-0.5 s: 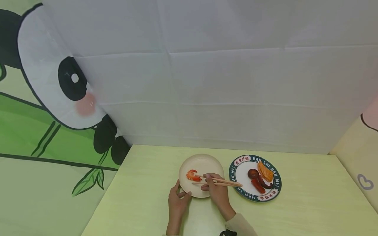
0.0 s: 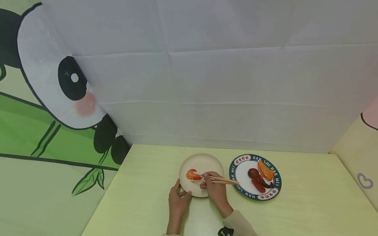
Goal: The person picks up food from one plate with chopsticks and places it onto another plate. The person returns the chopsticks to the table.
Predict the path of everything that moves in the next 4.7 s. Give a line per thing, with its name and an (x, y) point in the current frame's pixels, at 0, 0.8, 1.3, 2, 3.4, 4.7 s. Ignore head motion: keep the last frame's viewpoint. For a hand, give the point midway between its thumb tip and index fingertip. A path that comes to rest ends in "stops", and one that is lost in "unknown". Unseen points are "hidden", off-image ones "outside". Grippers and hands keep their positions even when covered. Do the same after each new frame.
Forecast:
orange shrimp: (193, 175) (193, 175) (194, 176) (198, 176) (207, 174) (213, 174)
pair of wooden chopsticks: (215, 180) (212, 180) (215, 179) (227, 179) (238, 181) (245, 185)
right hand: (198, 174) (197, 174) (198, 174) (209, 172) (222, 173) (230, 174)

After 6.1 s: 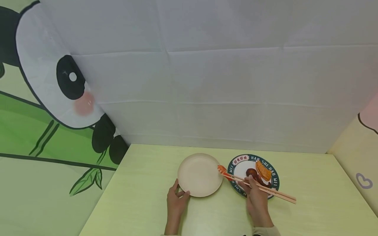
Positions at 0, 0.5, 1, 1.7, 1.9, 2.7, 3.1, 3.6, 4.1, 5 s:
orange shrimp: (224, 172) (229, 172) (235, 173) (240, 173) (241, 174) (243, 176) (243, 177) stops
pair of wooden chopsticks: (260, 187) (265, 188) (271, 190) (277, 193) (278, 194) (281, 197) (281, 197) (281, 197) stops
right hand: (244, 174) (249, 174) (253, 175) (257, 177) (260, 177) (261, 179) (262, 180) (260, 181) stops

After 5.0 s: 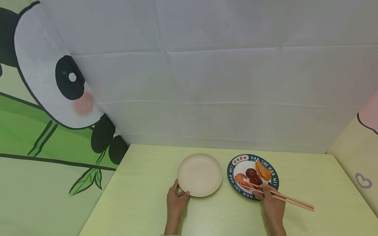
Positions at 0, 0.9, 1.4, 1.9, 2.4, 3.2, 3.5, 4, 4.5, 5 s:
pair of wooden chopsticks: (278, 196) (277, 195) (277, 195) (278, 195) (278, 196) (280, 196) (280, 197) (279, 198) (277, 199) (267, 199)
right hand: (257, 182) (256, 181) (256, 181) (256, 182) (256, 182) (258, 182) (257, 181) (255, 181) (252, 181) (244, 183)

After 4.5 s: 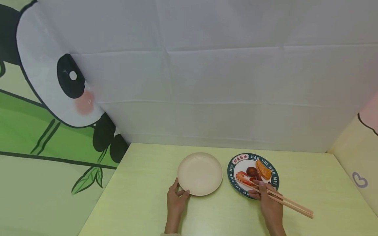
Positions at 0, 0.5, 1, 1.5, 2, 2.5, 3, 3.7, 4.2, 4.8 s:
pair of wooden chopsticks: (278, 197) (268, 198) (263, 200) (255, 204) (250, 207) (245, 210) (243, 211) (240, 213) (238, 213) (236, 213)
right hand: (252, 180) (244, 182) (237, 187) (231, 192) (227, 194) (226, 197) (226, 199) (224, 203) (221, 205) (217, 213)

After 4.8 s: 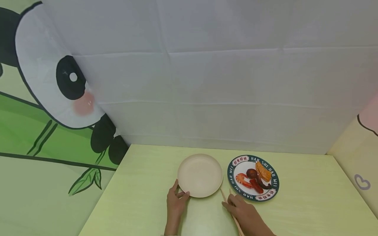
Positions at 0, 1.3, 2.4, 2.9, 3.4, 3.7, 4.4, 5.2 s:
right hand: (216, 215) (216, 223) stops

